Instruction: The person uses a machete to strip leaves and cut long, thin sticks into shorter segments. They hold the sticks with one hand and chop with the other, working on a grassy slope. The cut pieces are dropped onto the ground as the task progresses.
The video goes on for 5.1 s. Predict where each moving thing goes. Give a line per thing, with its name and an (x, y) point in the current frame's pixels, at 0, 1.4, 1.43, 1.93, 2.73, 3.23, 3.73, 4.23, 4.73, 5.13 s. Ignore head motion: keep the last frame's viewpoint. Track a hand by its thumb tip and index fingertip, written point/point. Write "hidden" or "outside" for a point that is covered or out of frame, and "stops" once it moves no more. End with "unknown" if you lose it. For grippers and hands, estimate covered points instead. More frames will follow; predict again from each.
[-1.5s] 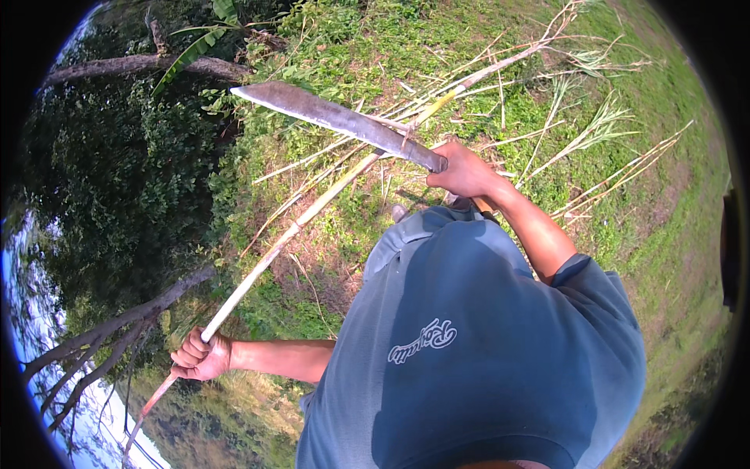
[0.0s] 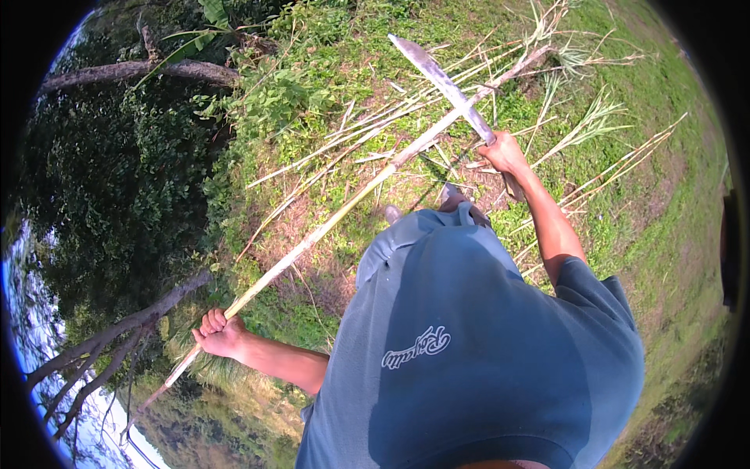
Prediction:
machete with wooden handle: (462, 103) (386, 155) (398, 148) (484, 134) (464, 132) (427, 132) (364, 157) (442, 125) (440, 114) (441, 117)
long yellow-green cane stalk: (334, 219) (302, 214) (302, 215) (317, 201) (277, 212) (290, 238) (286, 211) (293, 221) stops
left hand: (191, 333)/(208, 336) (162, 272)/(188, 280) (161, 272)/(187, 280) (171, 272)/(187, 279) (151, 356)/(173, 349) (158, 359)/(182, 357) (158, 335)/(180, 329) (165, 378)/(186, 368) (173, 369)/(191, 360) (172, 368)/(192, 360)
right hand: (481, 149)/(488, 147) (438, 201)/(446, 197) (445, 196)/(453, 193) (493, 180)/(500, 186) (469, 164)/(478, 170) (456, 169)/(460, 170) (417, 192)/(426, 187) (458, 158)/(466, 166) (456, 156)/(465, 160) (447, 157)/(457, 160)

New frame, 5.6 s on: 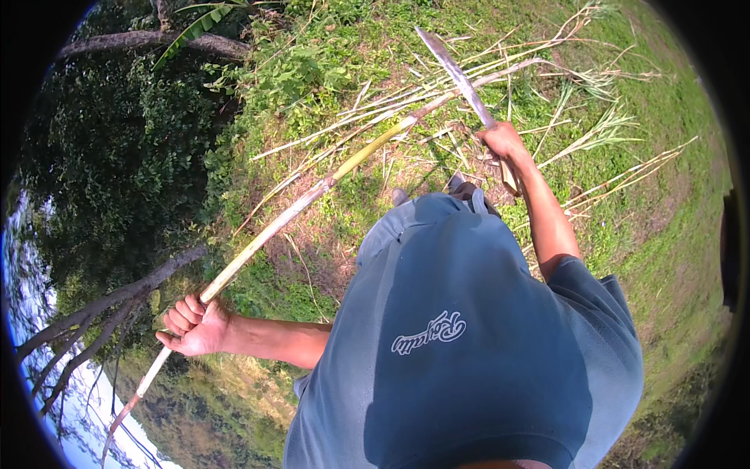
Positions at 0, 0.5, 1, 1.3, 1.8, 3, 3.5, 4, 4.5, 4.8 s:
machete with wooden handle: (473, 101) (505, 106) (486, 126) (386, 141) (531, 96) (499, 89) (442, 110) (371, 151) (495, 80) (501, 87)
long yellow-green cane stalk: (316, 192) (339, 219) (326, 201) (321, 172) (342, 178) (337, 200) (344, 182) (328, 184) (349, 207) (356, 201)
left hand: (156, 336)/(182, 334) (165, 342)/(187, 334) (158, 315)/(179, 311) (156, 294)/(176, 295) (161, 329)/(177, 334) (179, 382)/(185, 376) (180, 362)/(187, 358) (181, 344)/(187, 339) (178, 383)/(185, 376) (193, 368)/(200, 359)
right hand: (479, 136)/(488, 143) (512, 147)/(519, 150) (492, 171)/(499, 175) (445, 188)/(452, 185) (502, 103)/(500, 104) (497, 124)/(500, 129) (469, 145)/(471, 142) (426, 174)/(426, 168) (474, 107)/(471, 107) (480, 94)/(476, 93)

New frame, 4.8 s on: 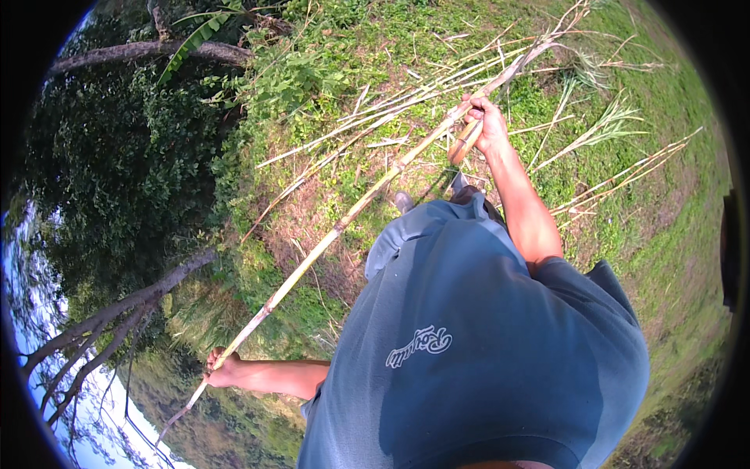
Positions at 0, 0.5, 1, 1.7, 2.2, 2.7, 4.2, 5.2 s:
machete with wooden handle: (492, 91) (502, 78) (476, 102) (494, 110) (531, 127) (515, 140) (495, 149) (499, 145)
long yellow-green cane stalk: (354, 211) (375, 193) (342, 191) (333, 221) (334, 229) (324, 234) (328, 230) (320, 212)
left hand: (203, 374)/(209, 365) (211, 329)/(226, 330) (183, 323)/(202, 323) (174, 341)/(196, 334) (175, 338)/(197, 330) (176, 341)/(197, 333) (177, 333)/(196, 326) (169, 303)/(187, 305)
right hand: (471, 100)/(466, 99) (502, 115)/(509, 118) (478, 139)/(485, 139) (493, 140)/(500, 151) (538, 162)/(545, 171) (520, 170)/(531, 181) (522, 183)/(531, 192) (503, 176)/(513, 188)

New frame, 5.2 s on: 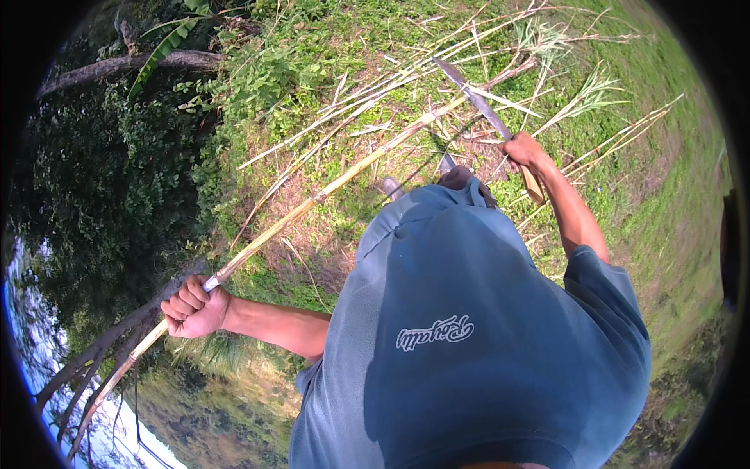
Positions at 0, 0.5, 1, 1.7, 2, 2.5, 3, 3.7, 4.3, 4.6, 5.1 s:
machete with wooden handle: (491, 117) (490, 104) (448, 103) (497, 105) (489, 122) (468, 127) (447, 120) (399, 156) (481, 121) (503, 120) (482, 123)
long yellow-green cane stalk: (316, 199) (318, 196) (317, 190) (323, 223) (313, 220) (295, 216) (284, 231) (291, 222) (281, 221) (282, 216) (271, 205)
left hand: (164, 316)/(184, 316) (174, 311)/(191, 315) (172, 319)/(191, 320) (172, 342)/(191, 339) (164, 347)/(180, 343) (155, 392)/(177, 380) (153, 399)/(172, 388) (143, 363)/(160, 353) (141, 373)/(155, 367) (137, 362)/(152, 357) (127, 333)/(139, 328)
right hand: (498, 148)/(509, 159) (491, 135)/(499, 146) (473, 137)/(480, 142) (499, 130)/(508, 140) (517, 153)/(527, 160) (492, 156)/(502, 163) (468, 151)/(476, 151) (444, 177)/(452, 176) (487, 151)/(490, 156) (507, 153)/(515, 149) (492, 165)/(500, 163)

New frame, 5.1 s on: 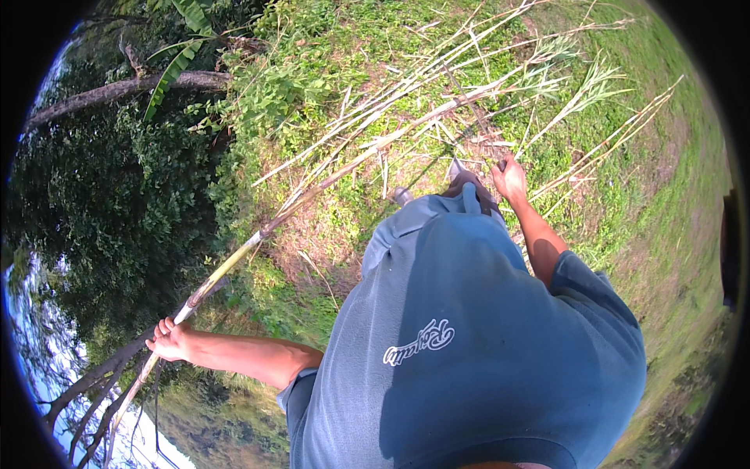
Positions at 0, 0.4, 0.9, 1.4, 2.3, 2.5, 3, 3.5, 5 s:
machete with wooden handle: (483, 127) (486, 14) (513, 210) (522, 76) (553, 4) (536, 19) (515, 58) (621, 78) (575, 91)
long yellow-green cane stalk: (281, 219) (261, 193) (210, 178) (259, 145) (400, 195) (424, 151) (428, 128) (462, 155) (448, 159)
left hand: (144, 341)/(157, 336) (129, 321)/(142, 318) (81, 352)/(94, 349) (173, 291)/(176, 295) (334, 251)/(334, 253) (312, 251)/(316, 254) (442, 131)/(435, 111) (487, 154)/(472, 156) (479, 141)/(478, 135)
right hand: (496, 168)/(504, 165) (472, 31)/(480, 32) (514, 220)/(516, 225) (498, 88)/(494, 93) (600, 54)/(528, 36) (526, 33)/(488, 32) (487, 70)/(476, 71) (574, 72)/(578, 77) (491, 128)/(495, 120)

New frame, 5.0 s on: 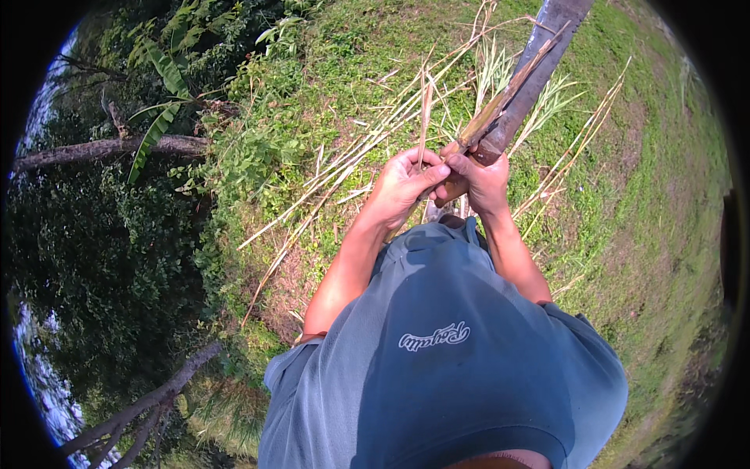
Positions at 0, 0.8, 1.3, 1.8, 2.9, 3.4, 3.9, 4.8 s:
machete with wooden handle: (516, 106) (499, 85) (527, 73) (444, 126) (484, 79) (531, 62) (484, 91) (489, 96)
long yellow-green cane stalk: (420, 191) (402, 152) (405, 162) (368, 112) (387, 171) (398, 181) (388, 192) (389, 192)
left hand: (443, 169)/(442, 165) (398, 160)/(397, 163) (407, 168)/(398, 167) (369, 126)/(372, 128) (357, 249)/(353, 247) (344, 266)/(344, 277) (343, 252)/(341, 261) (324, 174)/(324, 175)
right hand: (452, 156)/(454, 149) (463, 113)/(465, 123) (480, 88)/(475, 89) (422, 141)/(420, 143) (443, 82)/(454, 87) (482, 62)/(491, 66) (444, 113)/(454, 112) (450, 119)/(460, 116)

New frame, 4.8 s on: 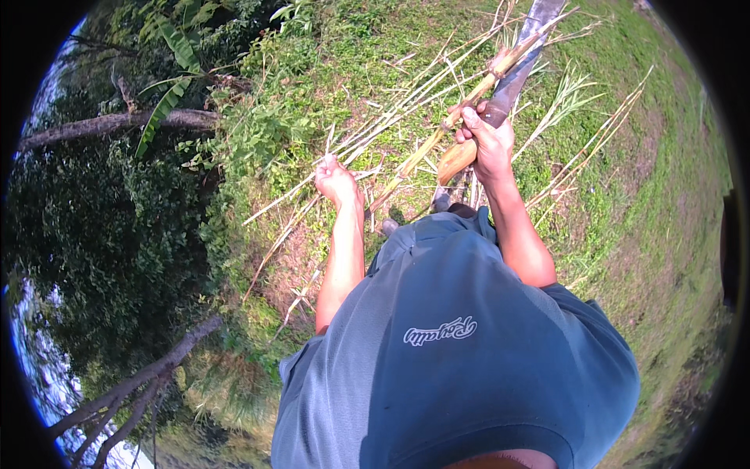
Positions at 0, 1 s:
long yellow-green cane stalk: (396, 182) (395, 197)
left hand: (332, 157)/(332, 158) (375, 184)/(383, 185)
right hand: (465, 111)/(475, 108) (486, 107)/(491, 106)

